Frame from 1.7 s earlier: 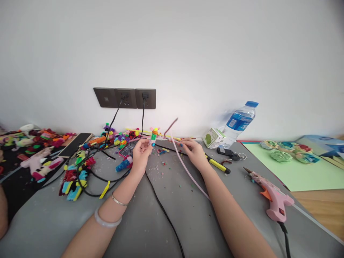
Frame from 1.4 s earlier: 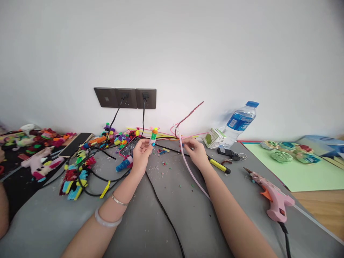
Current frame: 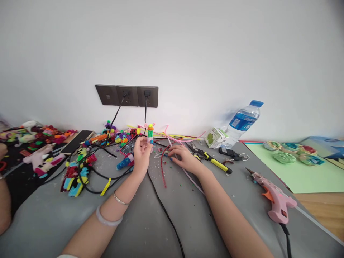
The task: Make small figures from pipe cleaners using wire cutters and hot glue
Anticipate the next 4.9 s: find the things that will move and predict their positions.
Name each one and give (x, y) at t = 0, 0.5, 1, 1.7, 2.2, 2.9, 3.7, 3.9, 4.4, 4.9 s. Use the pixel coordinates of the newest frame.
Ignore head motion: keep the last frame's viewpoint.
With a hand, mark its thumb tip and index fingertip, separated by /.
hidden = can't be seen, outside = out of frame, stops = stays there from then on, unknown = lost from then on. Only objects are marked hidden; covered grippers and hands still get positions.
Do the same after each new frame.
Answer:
small multicolored pipe cleaner figure: (150, 135) (155, 136) (157, 138) (170, 147) (175, 166) stops
short pale yellow pipe cleaner: hidden hidden hidden (182, 141) (175, 144) (171, 151) (171, 150) (170, 150) (170, 150) (167, 145)
left hand: (153, 141)/(149, 141) (158, 143)/(152, 142) (160, 144)/(157, 144) (171, 153)/(165, 153) (169, 158)/(172, 158) (170, 155)/(170, 157) (168, 152)/(166, 153) (164, 150)/(165, 152) (163, 153)/(165, 154) (161, 151)/(162, 151)
right hand: (173, 157)/(167, 157) (171, 157)/(169, 156) (174, 152)/(172, 153) (183, 139)/(186, 139) (175, 148)/(179, 146) (171, 152)/(171, 150) (173, 148)/(175, 152) (176, 144)/(177, 149) (175, 147)/(177, 146) (183, 144)/(182, 149)

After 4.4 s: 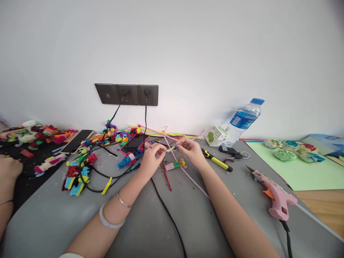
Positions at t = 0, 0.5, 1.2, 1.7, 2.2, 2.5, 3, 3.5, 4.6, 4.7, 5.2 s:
yellow and black wire cutters: (212, 158) (212, 158) (210, 156) (231, 198) (215, 210) (215, 212) (216, 213) (217, 211) (228, 186) stops
short pale yellow pipe cleaner: (171, 149) (168, 144) (173, 147) (181, 155) (186, 163) (187, 165) (185, 166) (186, 170) (177, 158) (175, 157) (178, 158)
left hand: (164, 152)/(166, 152) (162, 150)/(163, 150) (165, 152)/(167, 153) (173, 159)/(176, 159) (179, 163)/(182, 167) (181, 165)/(183, 169) (182, 167)/(184, 169) (185, 173)/(186, 177) (173, 158)/(172, 159) (173, 158)/(173, 159) (174, 158)/(175, 159)
right hand: (176, 145)/(177, 145) (184, 143)/(182, 148) (205, 160)/(214, 153) (223, 195)/(220, 197) (207, 206)/(206, 207) (207, 209)/(210, 208) (206, 210)/(206, 207) (206, 212)/(209, 210) (183, 158)/(180, 154) (178, 157)/(176, 157) (181, 157)/(181, 151)

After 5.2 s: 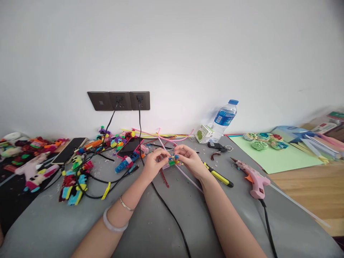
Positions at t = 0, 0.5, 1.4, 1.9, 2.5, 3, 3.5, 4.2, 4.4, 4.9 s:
left hand: (169, 157)/(170, 158) (173, 162)/(174, 162) (178, 167)/(173, 168) (175, 158)/(171, 162) (174, 157)/(171, 158) (171, 156)/(171, 158) (172, 156)/(172, 158) (173, 156)/(171, 157) (174, 157)/(172, 159) (174, 157)/(171, 161)
right hand: (175, 155)/(175, 150) (178, 156)/(177, 153) (175, 162)/(174, 163) (174, 160)/(173, 159) (174, 158)/(174, 158) (174, 157)/(174, 158) (174, 155)/(175, 158) (174, 157)/(174, 157) (175, 157)/(172, 156) (175, 157)/(175, 158)

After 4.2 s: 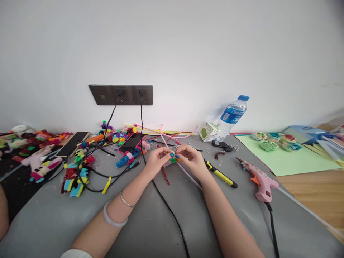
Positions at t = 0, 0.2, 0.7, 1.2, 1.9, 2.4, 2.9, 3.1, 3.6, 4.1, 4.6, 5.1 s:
pink hot glue gun: (262, 181) (262, 181) (262, 181) (262, 181) (262, 181) (262, 180) (249, 172) (241, 168) (206, 165) (202, 165) (203, 164) (252, 166)
left hand: (175, 153)/(173, 154) (175, 154)/(174, 156) (176, 154)/(173, 159) (174, 153)/(173, 154) (171, 153)/(171, 155) (171, 154)/(171, 155) (171, 153)/(171, 154) (170, 152)/(170, 153) (168, 151)/(169, 152) stops
right hand: (176, 154)/(176, 154) (177, 155)/(173, 154) (176, 155)/(177, 155) (179, 152)/(179, 153) (184, 157)/(185, 155) (259, 184)/(267, 197) unknown

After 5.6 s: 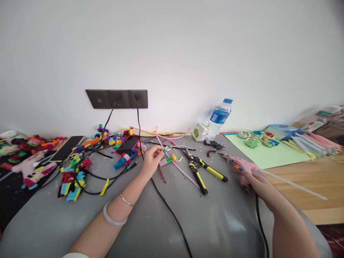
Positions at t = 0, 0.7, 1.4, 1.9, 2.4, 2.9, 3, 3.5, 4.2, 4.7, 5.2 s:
yellow and black wire cutters: (197, 165) (197, 165) (212, 164) (197, 167) (194, 170) (195, 173) stops
pink hot glue gun: (240, 164) (244, 170) stops
short pale yellow pipe cleaner: (167, 148) (168, 149) (168, 150) (168, 150) (172, 156) (174, 161) (174, 161) (174, 160) (174, 157) stops
left hand: (166, 150)/(165, 152) (168, 150)/(166, 153) (168, 150)/(165, 155) (168, 151)/(165, 155) (171, 157)/(167, 160) (172, 161)/(169, 164) (172, 162)/(169, 164) (172, 162)/(170, 165) (173, 159)/(170, 158) (173, 157)/(171, 158) (172, 156)/(170, 157)

